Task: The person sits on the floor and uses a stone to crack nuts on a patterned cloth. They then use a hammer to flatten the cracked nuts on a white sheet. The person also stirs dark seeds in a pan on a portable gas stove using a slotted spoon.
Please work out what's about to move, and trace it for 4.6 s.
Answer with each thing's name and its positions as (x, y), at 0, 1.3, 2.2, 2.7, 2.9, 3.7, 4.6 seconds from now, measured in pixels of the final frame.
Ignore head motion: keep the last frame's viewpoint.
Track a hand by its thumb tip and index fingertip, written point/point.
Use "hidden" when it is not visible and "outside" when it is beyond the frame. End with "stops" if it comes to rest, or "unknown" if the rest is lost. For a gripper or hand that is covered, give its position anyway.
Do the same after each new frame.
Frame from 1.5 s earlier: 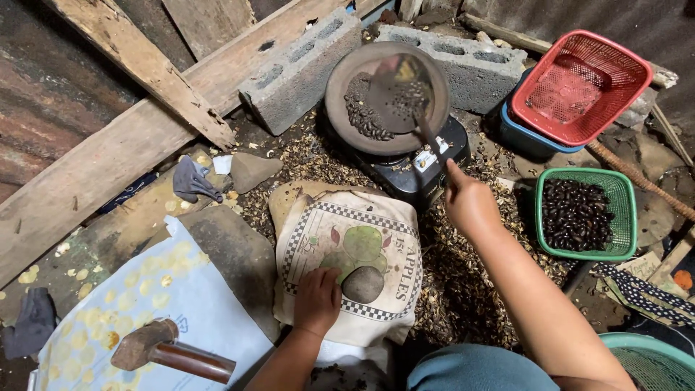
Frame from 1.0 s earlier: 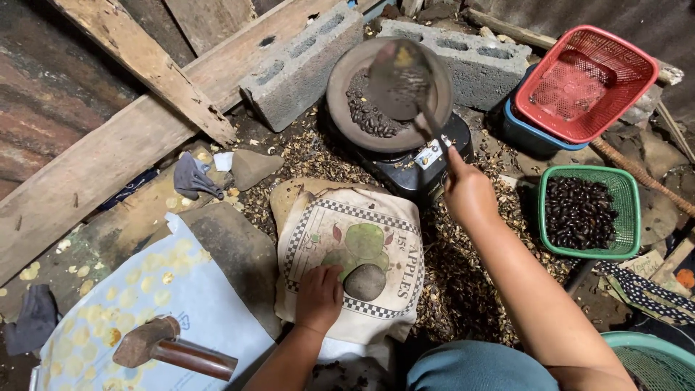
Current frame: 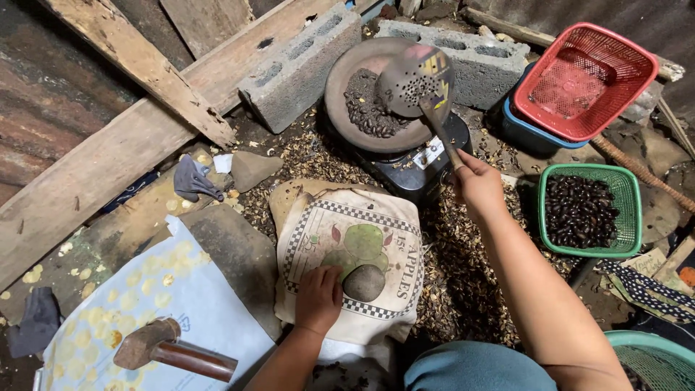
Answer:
slotted metal spoon with wooden handle: (427, 105) (393, 125) (405, 119) stops
round grey stone: (363, 283) (363, 283) (363, 283) (374, 261) (375, 251) (360, 252) (345, 254)
left hand: (339, 285)/(341, 270) (338, 285)/(341, 271) (344, 241)/(341, 233) (353, 267)/(350, 258) (357, 270)/(352, 259) (340, 260)/(335, 253) (342, 278)/(319, 249)
right hand: (460, 166)/(454, 152) (448, 184)/(447, 177) (436, 168)/(448, 163) (374, 264)/(371, 246) (374, 265)/(371, 240) (361, 265)/(359, 241) (346, 265)/(341, 241)

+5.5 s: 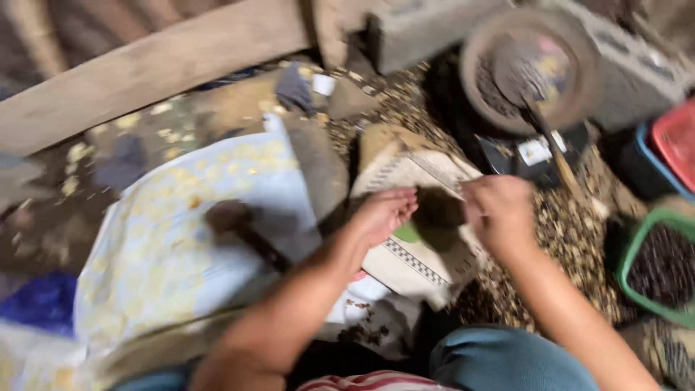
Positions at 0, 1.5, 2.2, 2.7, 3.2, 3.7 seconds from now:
short heavy hammer: (243, 230) (238, 206) (233, 194) (216, 200) (221, 216) (238, 215)
left hand: (405, 200)/(411, 191) (204, 214)/(201, 210) (178, 245)/(177, 245) (227, 228)/(209, 206) (188, 239)/(157, 224) (192, 239)/(160, 222)
right hand: (468, 198)/(464, 190) (241, 222)/(260, 212) (236, 212)/(260, 203) (219, 220)/(229, 220) (226, 235)/(250, 225) (242, 238)/(264, 220)

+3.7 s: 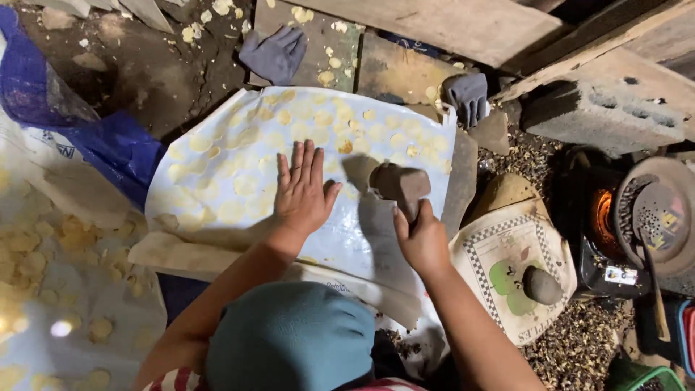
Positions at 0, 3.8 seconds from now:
slotted metal spoon with wooden handle: (648, 239) (687, 258)
short heavy hammer: (405, 193) (374, 226)
right hand: (394, 216)/(415, 209) (669, 315)/(671, 315)

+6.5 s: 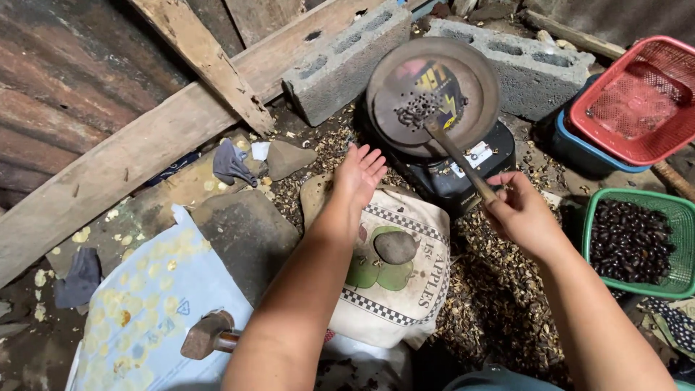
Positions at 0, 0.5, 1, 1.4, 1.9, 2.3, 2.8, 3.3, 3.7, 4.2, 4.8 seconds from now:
slotted metal spoon with wooden handle: (431, 125) (488, 82) (430, 134) (449, 104) (453, 125) stops
round grey stone: (395, 247) (395, 247) (395, 247) (395, 247) (389, 249) (417, 245) (400, 239) (386, 241) (386, 232) stops
handful of roasted nuts: (413, 113) (346, 209) (365, 269) (359, 263) (358, 263) (373, 249) (359, 267) stops
dark seeds mixed with roasting sand: (414, 122) (414, 122) (403, 110) (411, 116) (396, 120) stops
left hand: (348, 146)/(365, 148) (353, 197)/(358, 195) (346, 254)/(350, 229) (325, 250)/(312, 213) (354, 257)/(358, 245) (379, 253)/(375, 245) (358, 250)/(359, 240) (363, 253)/(361, 241) (355, 262)/(348, 241) (351, 259)/(345, 239) (348, 253)/(346, 239)
right hand: (490, 203)/(491, 186) (521, 169)/(529, 144) (470, 181)/(471, 173) (479, 195)/(483, 171) (389, 277)/(375, 242) (411, 255)/(415, 229) (390, 248)/(394, 227) (379, 254)/(378, 230) (381, 242)/(381, 221) stops

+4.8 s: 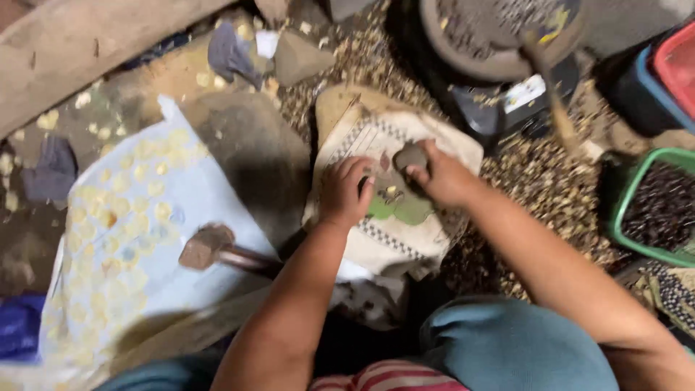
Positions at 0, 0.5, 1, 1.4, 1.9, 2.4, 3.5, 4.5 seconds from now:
round grey stone: (410, 161) (417, 169) (394, 172) (403, 164) (384, 165) (390, 172) (433, 162) (415, 168)
handful of roasted nuts: (390, 194) (390, 194) (390, 194) (390, 194) (365, 211) (396, 195) stops
left hand: (374, 178)/(374, 163) (370, 179)/(369, 168) (377, 185)/(371, 163) (360, 186)/(367, 177) (364, 208)/(361, 188) (367, 173)/(366, 145) (382, 194)/(381, 186) (383, 208)/(386, 197)
right hand: (414, 176)/(416, 152) (420, 178)/(426, 155) (402, 182)/(402, 153) (407, 178)/(410, 156) (385, 178)/(390, 153) (394, 183)/(400, 156) (431, 175)/(441, 149) (420, 183)/(425, 157)

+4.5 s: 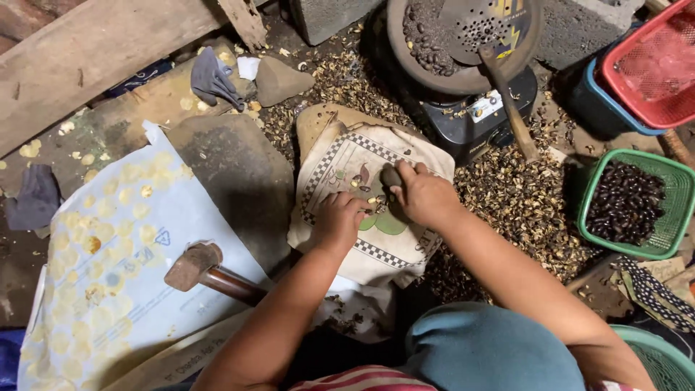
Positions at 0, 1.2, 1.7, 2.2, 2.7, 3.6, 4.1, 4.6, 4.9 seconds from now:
round grey stone: (392, 178) (405, 186) (412, 182) hidden hidden hidden (427, 196) stops
short heavy hammer: (211, 276) (211, 276) (211, 276) (211, 276) (211, 276) (211, 276) (211, 276) (197, 274) (217, 236)
handful of roasted nuts: (372, 204) (372, 204) (372, 204) (383, 203) (371, 199) (371, 199) (259, 175) (127, 226) (122, 235)
left hand: (365, 218)/(367, 207) (384, 196)/(373, 174) (388, 225)/(362, 179) (379, 205)/(381, 197) (357, 196)/(364, 198) (351, 187)/(349, 191) (253, 172)/(267, 156) (128, 236)/(120, 227) (122, 244)/(109, 232)
right hand: (397, 192)/(400, 168) (410, 194)/(412, 168) (411, 196)/(416, 173) (393, 186)/(397, 186) (391, 204)/(393, 204) (388, 198)/(383, 191) (384, 197)/(383, 184) (195, 294)/(211, 272) (206, 260)/(231, 247)

